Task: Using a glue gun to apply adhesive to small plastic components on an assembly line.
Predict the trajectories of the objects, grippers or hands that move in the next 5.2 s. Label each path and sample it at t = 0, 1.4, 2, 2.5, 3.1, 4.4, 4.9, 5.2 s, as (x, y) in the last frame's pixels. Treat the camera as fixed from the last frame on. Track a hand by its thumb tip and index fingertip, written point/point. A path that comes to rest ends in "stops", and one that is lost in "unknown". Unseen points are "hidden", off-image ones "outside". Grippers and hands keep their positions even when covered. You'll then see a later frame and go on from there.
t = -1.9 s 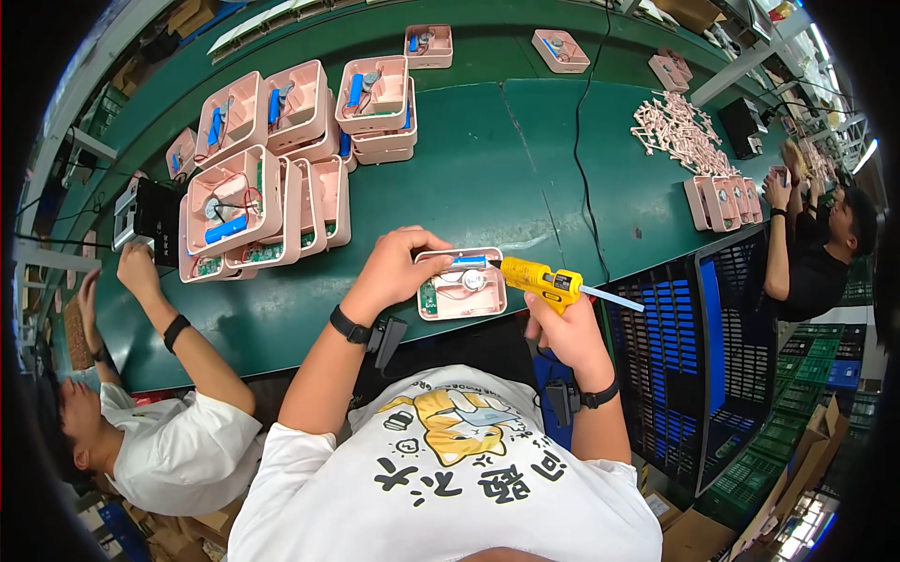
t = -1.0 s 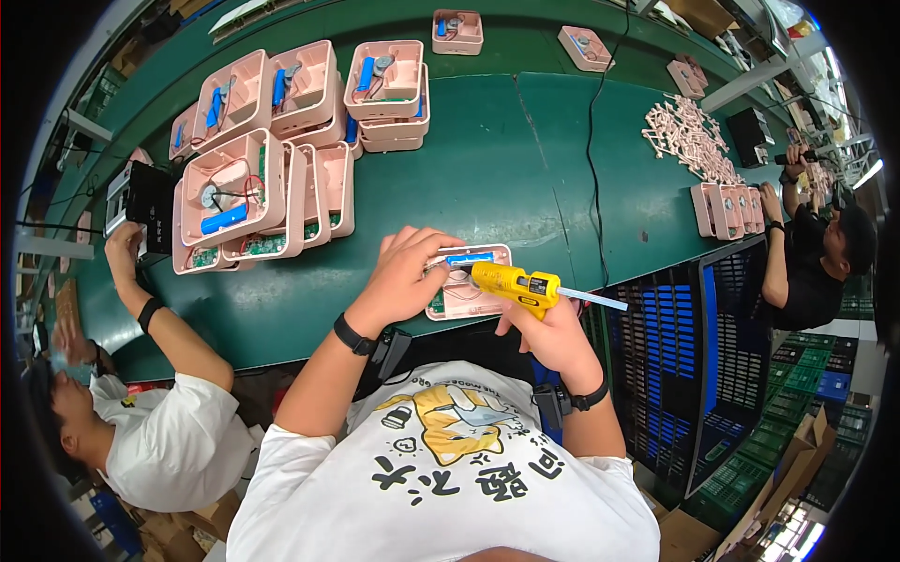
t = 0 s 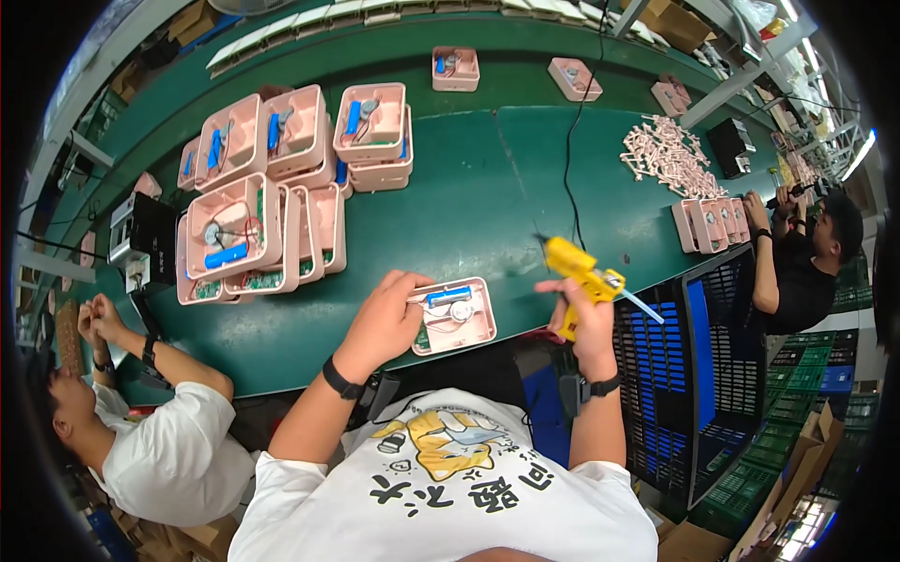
yellow hot glue gun: (579, 271) (597, 261) (599, 260) (599, 261) (601, 267) (548, 312) (548, 315) (557, 313)
pink plastic housing with blue battery: (453, 316) (624, 97) stops
pink plastic housing with blue battery: (454, 67) (577, 239) (513, 316) (510, 313) (504, 319) (485, 309) stops
left hand: (413, 299)/(428, 276) (485, 261)/(473, 246) (446, 283)/(442, 271) (455, 288)/(455, 273) (451, 286)/(450, 273) (458, 285)/(467, 266) (471, 296)/(471, 280) (472, 302)/(467, 291)
right hand: (570, 281)/(554, 279) (584, 264)/(580, 246) (587, 260)/(583, 244) (585, 263)/(584, 244) (587, 267)/(585, 250) (535, 328)/(528, 318) (537, 330)/(529, 320) (546, 327)/(538, 316)

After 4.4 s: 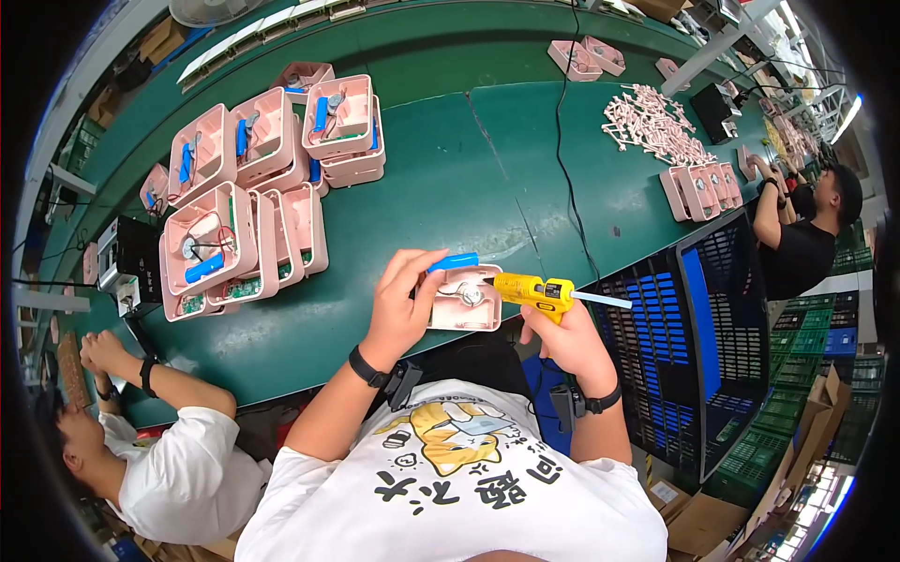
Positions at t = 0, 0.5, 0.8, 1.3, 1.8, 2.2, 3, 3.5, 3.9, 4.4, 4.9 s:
yellow hot glue gun: (536, 292) (537, 295) (546, 293) (540, 286) (543, 296) (540, 298) (503, 300) (539, 274) (607, 245) (590, 238) (596, 238)
pink plastic housing with blue battery: (463, 298) (470, 295) (474, 294) (472, 296) (470, 300) (468, 300) (459, 302) (474, 300) (493, 148) (522, 53) (522, 53)
pink plastic housing with blue battery: (302, 80) (302, 80) (302, 80) (302, 80) (302, 80) (302, 80) (302, 80) (302, 80) (302, 80) (302, 80) (459, 46)
left hand: (439, 274)/(446, 253) (454, 284)/(453, 267) (456, 290)/(449, 279) (446, 273)/(447, 258) (445, 284)/(448, 271) (448, 281)/(453, 272) (429, 297)/(453, 270) (411, 297)/(421, 273) (451, 153)/(446, 136) (395, 80)/(376, 62) (437, 88)/(417, 66)
right hand: (524, 310)/(516, 301) (526, 312)/(517, 302) (536, 307)/(527, 297) (527, 301)/(519, 289) (531, 307)/(525, 298) (528, 314)/(523, 304) (493, 317)/(485, 306) (524, 288)/(511, 273) (593, 248)/(573, 243) (582, 243)/(567, 236) (587, 242)/(571, 234)

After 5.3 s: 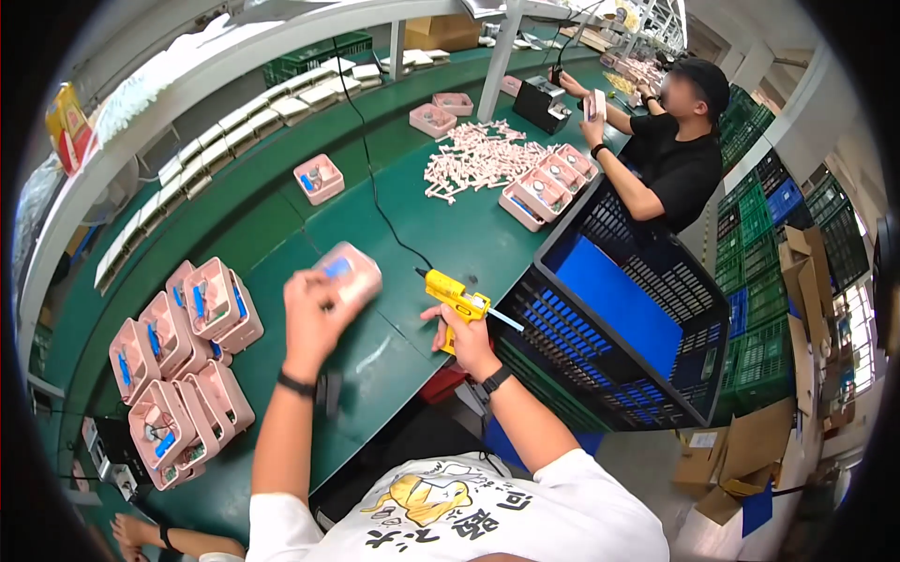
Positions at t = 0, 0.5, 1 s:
pink plastic housing with blue battery: (342, 278) (358, 410) (326, 420)
left hand: (353, 307)/(339, 300) (339, 392)/(333, 392) (342, 383)/(339, 383)

